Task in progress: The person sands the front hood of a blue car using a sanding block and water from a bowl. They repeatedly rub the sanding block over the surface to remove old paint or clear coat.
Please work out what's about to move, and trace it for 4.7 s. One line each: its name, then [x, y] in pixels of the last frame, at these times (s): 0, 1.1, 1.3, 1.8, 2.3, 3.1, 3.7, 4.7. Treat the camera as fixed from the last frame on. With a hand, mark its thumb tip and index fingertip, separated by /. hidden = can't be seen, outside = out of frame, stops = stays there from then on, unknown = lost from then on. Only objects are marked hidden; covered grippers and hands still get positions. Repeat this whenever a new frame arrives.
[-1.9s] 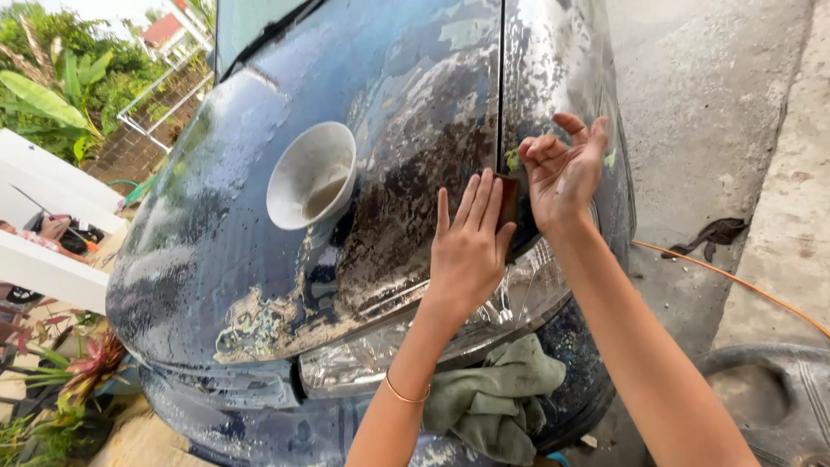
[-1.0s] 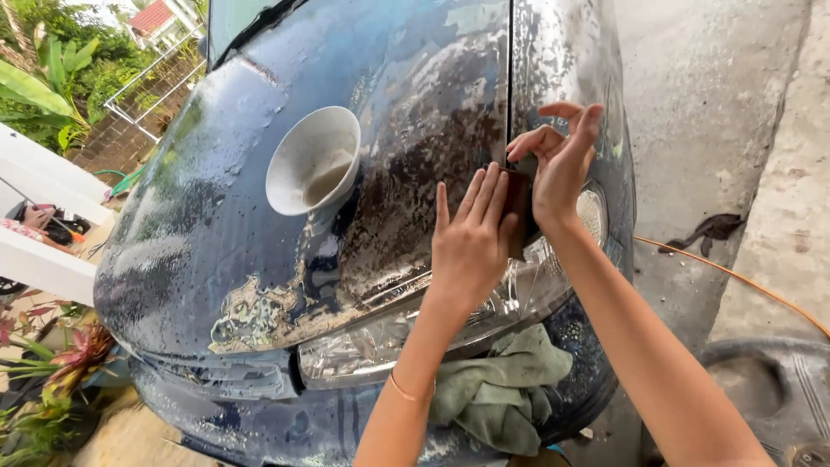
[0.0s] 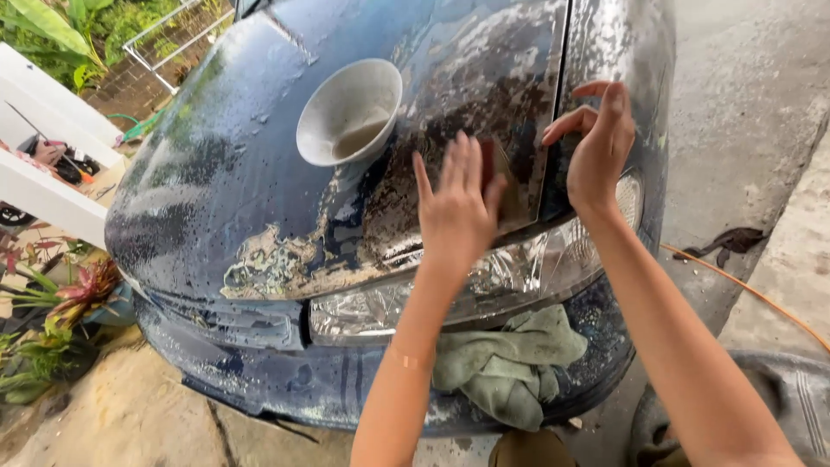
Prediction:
reddish-brown sanding block: [490, 171] [481, 153] [513, 195] [519, 184] [524, 186] [504, 218] [427, 200] [464, 203]
left hand: [505, 177]/[474, 136] [509, 158]/[471, 130] [537, 204]/[502, 162] [535, 189]/[509, 150] [528, 194]/[505, 155] [505, 226]/[486, 185] [446, 210]/[422, 181] [472, 216]/[453, 181]
right hand: [620, 91]/[573, 95] [591, 101]/[562, 106] [579, 101]/[554, 108] [570, 107]/[551, 113] [578, 105]/[561, 108] [569, 111]/[554, 112] [555, 116]/[541, 115] [549, 117]/[538, 119]

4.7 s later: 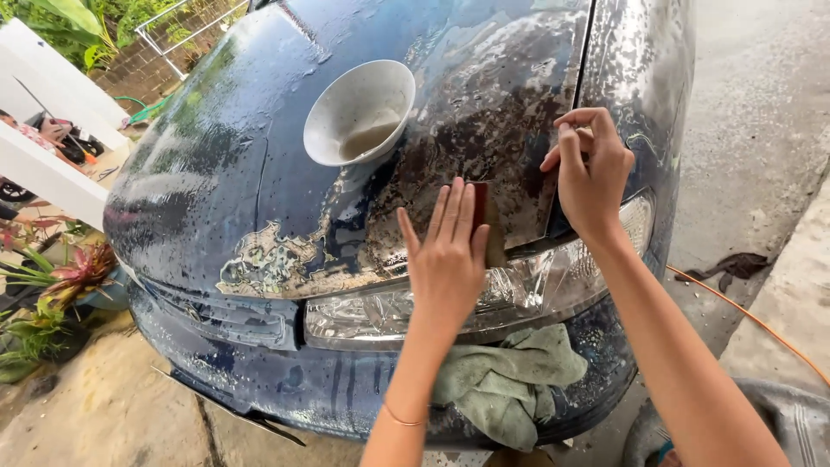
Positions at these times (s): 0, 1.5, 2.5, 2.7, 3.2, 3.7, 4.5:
reddish-brown sanding block: [475, 210] [460, 215] hidden hidden hidden hidden [500, 176]
left hand: [482, 224]/[465, 186] [467, 221]/[449, 190] [459, 227]/[449, 208] [485, 230]/[455, 204] [494, 242]/[460, 205] [494, 245]/[463, 205] [484, 262]/[455, 220]
right hand: [569, 127]/[557, 128] [560, 133]/[548, 133] [483, 148]/[498, 110] [486, 206]/[480, 155] [521, 153]/[537, 108] [509, 169]/[526, 124] [471, 192]/[494, 135]

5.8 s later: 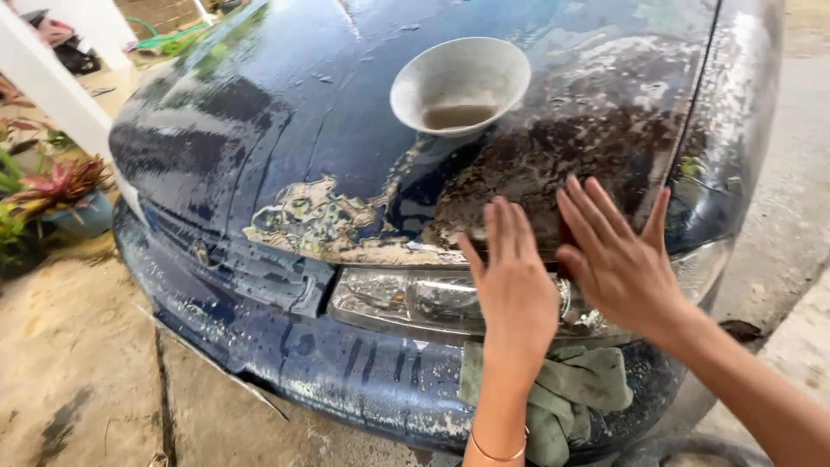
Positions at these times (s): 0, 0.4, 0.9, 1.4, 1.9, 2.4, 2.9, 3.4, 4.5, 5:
reddish-brown sanding block: [573, 233] [558, 230] [537, 231] [517, 231] [551, 172] [526, 216] [569, 198] [621, 155] [603, 202] [579, 184]
left hand: [525, 262]/[516, 205] [516, 270]/[501, 209] [493, 271]/[484, 211] [480, 273]/[484, 215] [475, 270]/[486, 219] [475, 271]/[487, 220] [475, 276]/[483, 218] [479, 275]/[488, 220] [554, 280]/[565, 223] [515, 263]/[479, 229]
right hand: [568, 242]/[568, 181] [548, 247]/[548, 187] [543, 196]/[551, 146] [500, 238]/[502, 181] [512, 194]/[531, 144] [503, 228]/[511, 174] [560, 191]/[552, 149] [607, 152]/[616, 119] [587, 206]/[604, 150] [556, 189]/[573, 135]

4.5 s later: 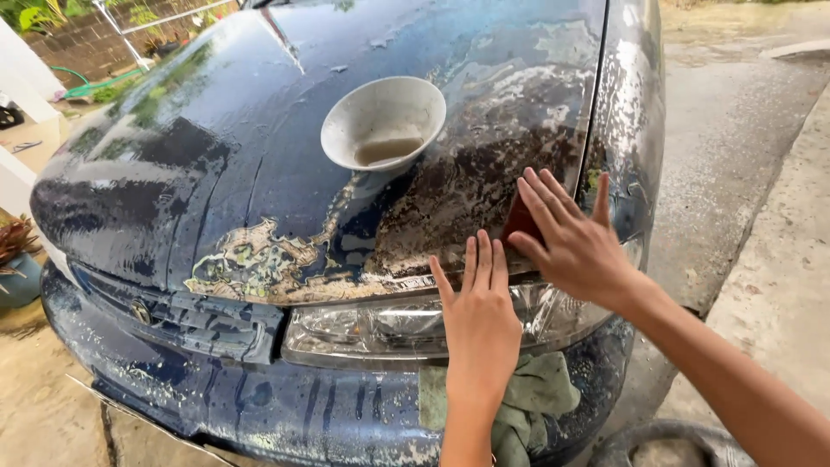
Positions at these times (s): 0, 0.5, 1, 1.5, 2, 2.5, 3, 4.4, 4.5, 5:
reddish-brown sanding block: [528, 218] [504, 204] [447, 224] [419, 259] [437, 219] [497, 220] [526, 202] [544, 218] [527, 185] [532, 166]
left hand: [494, 296]/[496, 241] [456, 284]/[419, 256] [428, 287]/[399, 260] [403, 292]/[384, 264] [460, 258]/[431, 228] [557, 262]/[498, 209] [583, 239]/[517, 186] [606, 268]/[544, 202] [590, 224]/[530, 171] [590, 193]/[533, 146]
right hand: [514, 224]/[522, 170] [484, 212]/[494, 159] [425, 240]/[435, 182] [404, 264]/[404, 206] [473, 194]/[486, 168] [567, 150]/[558, 129] [675, 145]/[594, 128] [657, 150]/[573, 156] [660, 149]/[581, 150] [704, 161]/[624, 154]

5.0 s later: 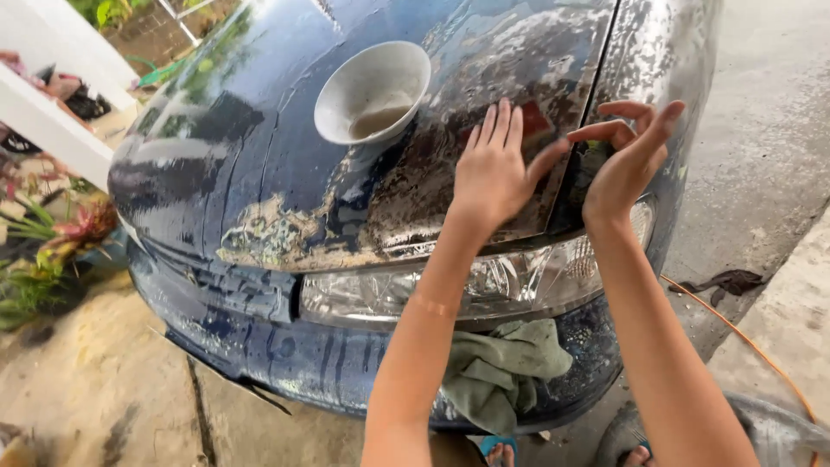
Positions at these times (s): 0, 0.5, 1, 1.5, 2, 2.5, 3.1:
reddish-brown sanding block: [508, 131] [530, 129] [537, 114] [553, 122] [551, 148] [537, 179] [508, 197]
left hand: [563, 156]/[515, 108] [586, 165]/[539, 113] [592, 143]/[556, 102] [611, 159]/[565, 114] [613, 182]/[561, 127] [611, 234]/[548, 157] [576, 242]/[513, 164]
right hand: [675, 115]/[602, 111] [700, 125]/[636, 115] [707, 125]/[647, 115] [710, 122]/[653, 110] [692, 118]/[656, 116] [673, 117]/[654, 113] [657, 124]/[649, 114]

